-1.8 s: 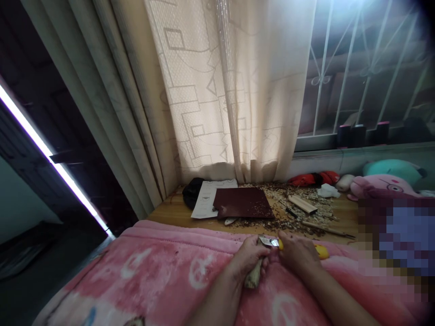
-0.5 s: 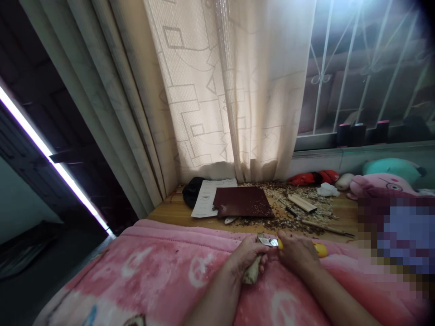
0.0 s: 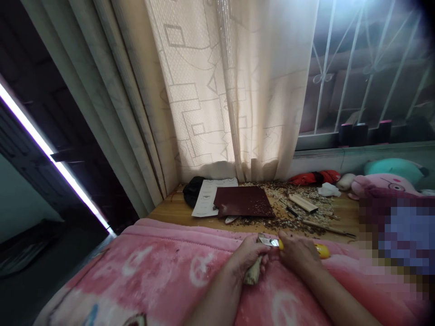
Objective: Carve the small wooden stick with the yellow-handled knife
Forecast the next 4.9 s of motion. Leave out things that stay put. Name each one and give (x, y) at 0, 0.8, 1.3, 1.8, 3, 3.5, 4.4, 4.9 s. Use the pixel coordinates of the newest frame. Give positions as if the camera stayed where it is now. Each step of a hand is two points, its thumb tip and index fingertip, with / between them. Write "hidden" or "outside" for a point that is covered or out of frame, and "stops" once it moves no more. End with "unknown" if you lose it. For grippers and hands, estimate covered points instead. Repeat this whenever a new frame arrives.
left hand: (271, 250)/(272, 246) (270, 251)/(271, 247) (270, 251)/(272, 247) (269, 249)/(271, 246) (260, 244)/(270, 248) (268, 249)/(273, 248) (270, 254)/(272, 253) (271, 254)/(274, 251)
right hand: (284, 245)/(282, 243) (285, 242)/(284, 241) (284, 245)/(282, 242) (282, 243)/(282, 242) (292, 245)/(288, 243) (286, 247)/(289, 248) (285, 252)/(283, 251) (278, 246)/(282, 247)

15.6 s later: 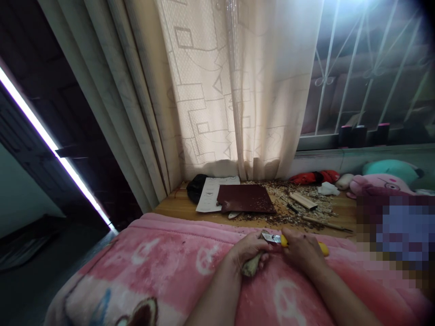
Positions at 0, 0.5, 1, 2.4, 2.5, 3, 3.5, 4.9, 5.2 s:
yellow-handled knife: (285, 241) (286, 236) (289, 235) (282, 236) (282, 235) (284, 234) (281, 236) (286, 231) (284, 235)
right hand: (287, 242)/(286, 241) (289, 238)/(288, 238) (289, 236)/(289, 237) (283, 237)/(283, 237) (286, 236)/(285, 235) (285, 235)/(285, 235) (282, 238)/(281, 236) (287, 232)/(289, 232) (286, 237)/(285, 236)

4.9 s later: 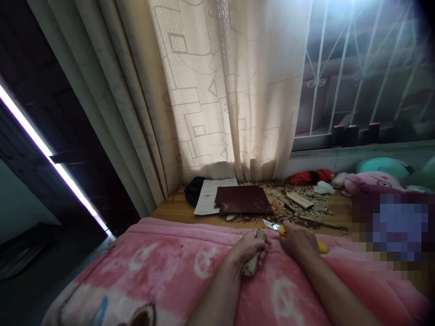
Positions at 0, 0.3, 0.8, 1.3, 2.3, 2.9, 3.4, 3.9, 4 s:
yellow-handled knife: (283, 231) (281, 235) (279, 237) (282, 234) (279, 238) (289, 226) (291, 226) (281, 237) (280, 237)
right hand: (284, 232)/(286, 232) (283, 237)/(282, 236) (281, 239)/(280, 237) (283, 236)/(282, 235) (278, 239)/(278, 237) (292, 225)/(289, 217) (293, 224)/(288, 219) (281, 238)/(280, 237) (280, 239)/(279, 238)

